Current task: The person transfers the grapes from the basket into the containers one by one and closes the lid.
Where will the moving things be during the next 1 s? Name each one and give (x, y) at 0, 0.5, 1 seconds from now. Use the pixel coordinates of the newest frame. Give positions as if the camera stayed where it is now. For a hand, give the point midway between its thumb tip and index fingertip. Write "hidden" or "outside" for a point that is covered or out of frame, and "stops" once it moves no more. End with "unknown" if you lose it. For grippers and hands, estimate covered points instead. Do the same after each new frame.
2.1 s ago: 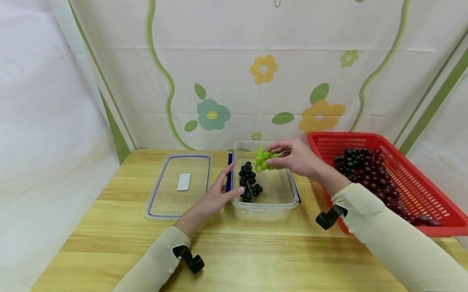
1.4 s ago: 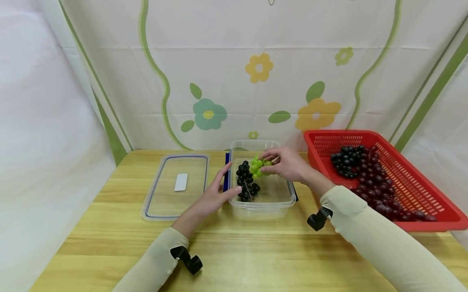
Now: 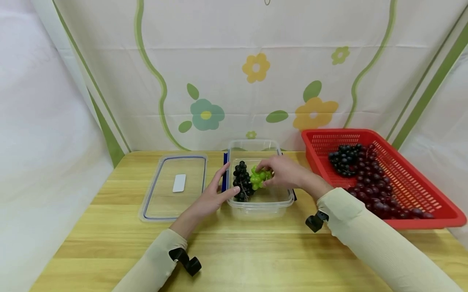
right hand: (260, 180) (263, 179) (265, 172)

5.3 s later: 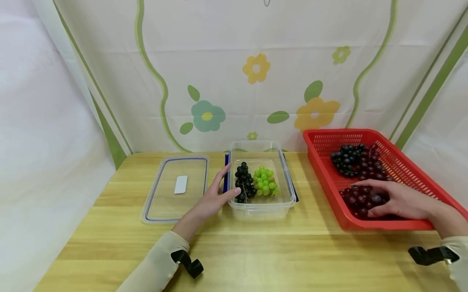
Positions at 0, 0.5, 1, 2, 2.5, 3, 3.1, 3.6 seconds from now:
red grape bunch: (367, 201) (366, 199) (370, 193) (374, 188) (373, 178) (368, 160) (367, 156) (348, 137)
right hand: (362, 200) (363, 196) (365, 187) (371, 179) (374, 162) (373, 149) (373, 144) (352, 122)

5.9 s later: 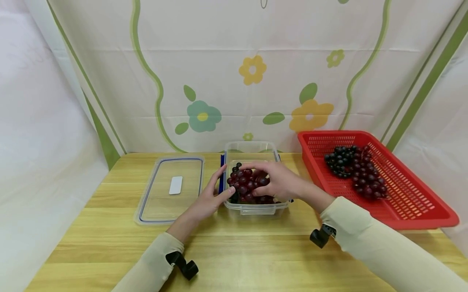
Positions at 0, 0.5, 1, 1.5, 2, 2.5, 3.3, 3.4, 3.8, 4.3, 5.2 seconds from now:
right hand: (246, 182) (240, 191) (241, 190) (241, 194) (241, 197) (243, 192) (238, 192) (237, 194) (238, 195) (239, 190) (279, 157)

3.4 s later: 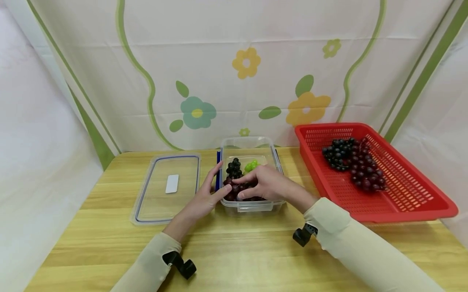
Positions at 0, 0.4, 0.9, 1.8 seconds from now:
right hand: (234, 191) (235, 193) (236, 188) (275, 153)

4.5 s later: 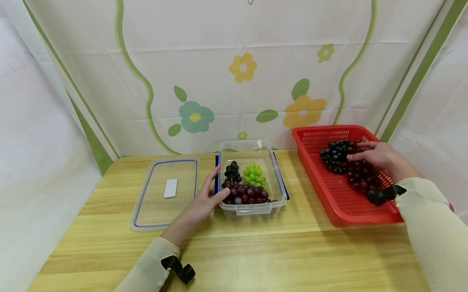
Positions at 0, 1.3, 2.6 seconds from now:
red grape bunch: (363, 172) (355, 168) (352, 147)
right hand: (356, 150) (350, 160) (352, 129)

